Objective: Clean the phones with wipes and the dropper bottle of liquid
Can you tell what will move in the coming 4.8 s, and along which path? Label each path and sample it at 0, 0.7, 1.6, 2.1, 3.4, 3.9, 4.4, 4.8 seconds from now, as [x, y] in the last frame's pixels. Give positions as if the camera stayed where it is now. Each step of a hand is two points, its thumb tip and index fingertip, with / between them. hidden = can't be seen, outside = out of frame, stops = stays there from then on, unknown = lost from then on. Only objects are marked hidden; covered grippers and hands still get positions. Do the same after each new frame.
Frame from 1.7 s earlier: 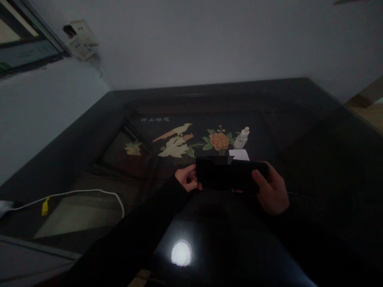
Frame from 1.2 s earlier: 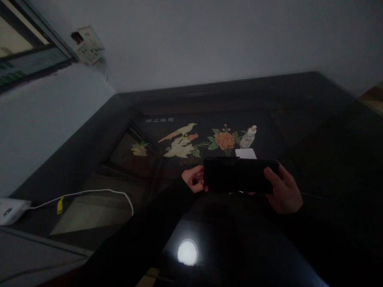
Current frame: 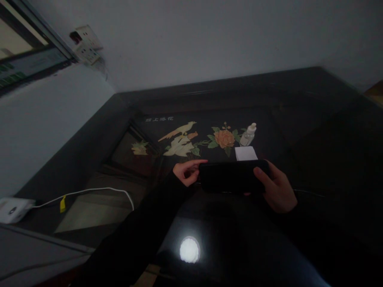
black smartphone: [233, 176] [233, 177] [234, 180] [234, 173] [226, 188] [196, 163] [190, 164] [194, 163]
black phone case: [235, 177] [234, 177] [235, 178] [236, 175] [231, 177] [239, 170] [226, 168] [221, 160]
left hand: [199, 172]/[206, 162] [200, 175]/[206, 164] [201, 169]/[203, 164] [211, 193]/[207, 153] [229, 220]/[196, 156] [173, 154]/[205, 146] [190, 155]/[190, 149] [192, 154]/[188, 146]
right hand: [253, 168]/[250, 163] [253, 170]/[251, 166] [254, 169]/[253, 167] [258, 162]/[252, 161] [253, 176]/[246, 169] [262, 176]/[263, 157] [237, 193]/[234, 174] [227, 184]/[228, 174]

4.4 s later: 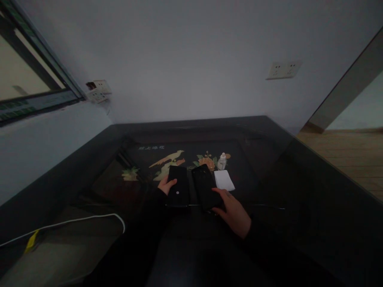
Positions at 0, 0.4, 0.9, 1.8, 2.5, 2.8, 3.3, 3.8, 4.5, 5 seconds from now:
black smartphone: [178, 186] [181, 186] [181, 179] stops
black phone case: [207, 188] [203, 182] [202, 179] [198, 172] stops
white dropper cap: [223, 155] [223, 155] [223, 155] [225, 151] [223, 154] [222, 153] [221, 154] [228, 144] [226, 167] [227, 146]
left hand: [178, 178]/[178, 174] [179, 178]/[176, 171] [180, 173]/[173, 167] [227, 165]/[220, 157] stops
right hand: [215, 208]/[212, 191] [208, 201]/[208, 193] [209, 199]/[211, 196] [219, 152]/[225, 153] [219, 156]/[218, 154] [220, 155]/[220, 153] [221, 154]/[219, 154] [228, 141]/[226, 141] [225, 167]/[224, 169] [227, 144]/[225, 144]

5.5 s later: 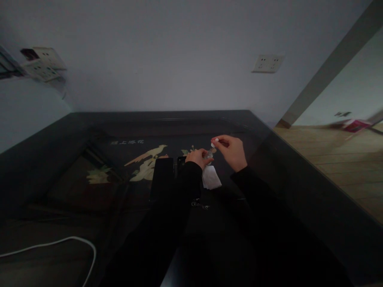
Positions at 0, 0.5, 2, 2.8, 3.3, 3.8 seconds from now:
black phone case: [183, 169] [183, 169] [183, 169] [183, 169] [188, 174] [193, 188]
white wipe: [211, 178] [211, 178] [213, 180] [220, 186] [220, 186] [202, 174]
left hand: [212, 160]/[207, 155] [212, 159]/[207, 155] [207, 171]/[208, 172] [182, 171]/[176, 170] [179, 164]/[179, 164] [179, 178]/[194, 169]
right hand: [213, 142]/[211, 141] [206, 149]/[210, 150] [222, 181]/[220, 178] [220, 181]/[221, 180] [220, 180]/[217, 180] [198, 171]/[197, 168]

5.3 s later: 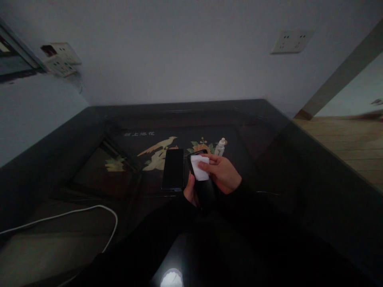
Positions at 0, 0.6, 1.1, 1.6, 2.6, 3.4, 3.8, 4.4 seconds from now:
black phone case: [203, 180] [205, 180] [203, 178] [199, 176] [197, 174] [197, 178] [200, 180] [202, 180]
white wipe: [200, 167] [201, 165] [201, 174] [202, 188] [202, 195] [198, 199] [203, 175] [198, 170]
left hand: [192, 174]/[199, 167] [193, 173]/[199, 163] [191, 174]/[198, 165] [188, 171]/[197, 162] [185, 169]/[198, 162] [183, 169]/[202, 167] [185, 170]/[200, 162] [190, 172]/[199, 164]
right hand: [197, 164]/[199, 156] [197, 163]/[198, 159] [196, 171]/[199, 169] [198, 183]/[200, 182] [198, 193]/[200, 193] [201, 199]/[195, 199] [198, 175]/[198, 172] [193, 166]/[196, 166]

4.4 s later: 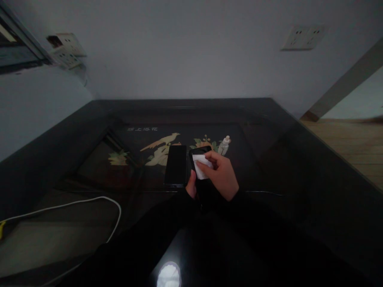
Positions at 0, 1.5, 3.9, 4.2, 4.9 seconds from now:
white wipe: [202, 167] [201, 167] [205, 167] [205, 168] [204, 175]
left hand: [193, 169]/[202, 161] [191, 168]/[197, 159] [195, 162]/[205, 154] [196, 164]/[203, 155] [192, 159]/[198, 152]
right hand: [197, 163]/[200, 163] [196, 164]/[198, 164] [198, 162]/[205, 161] [199, 164]/[208, 164] [198, 173]/[204, 172]

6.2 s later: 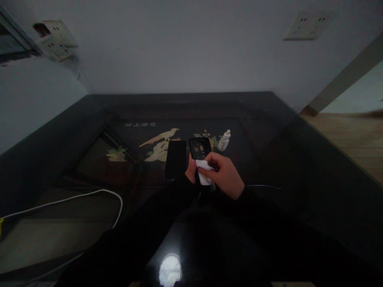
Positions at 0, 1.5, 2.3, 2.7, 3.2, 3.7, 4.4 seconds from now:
white wipe: [205, 172] [210, 192] [210, 191] [211, 192] [207, 193] [205, 192] [222, 161]
left hand: [192, 157]/[198, 148] [188, 155]/[208, 153] [189, 155]/[209, 157] [189, 155]/[209, 156] [189, 154]/[209, 156] [189, 155]/[210, 157] [193, 157]/[202, 154]
right hand: [199, 169]/[205, 168] [214, 189]/[204, 194] [213, 189]/[204, 194] [213, 189]/[205, 195] [212, 188]/[204, 194] [209, 189]/[202, 194] [221, 165]/[217, 162]

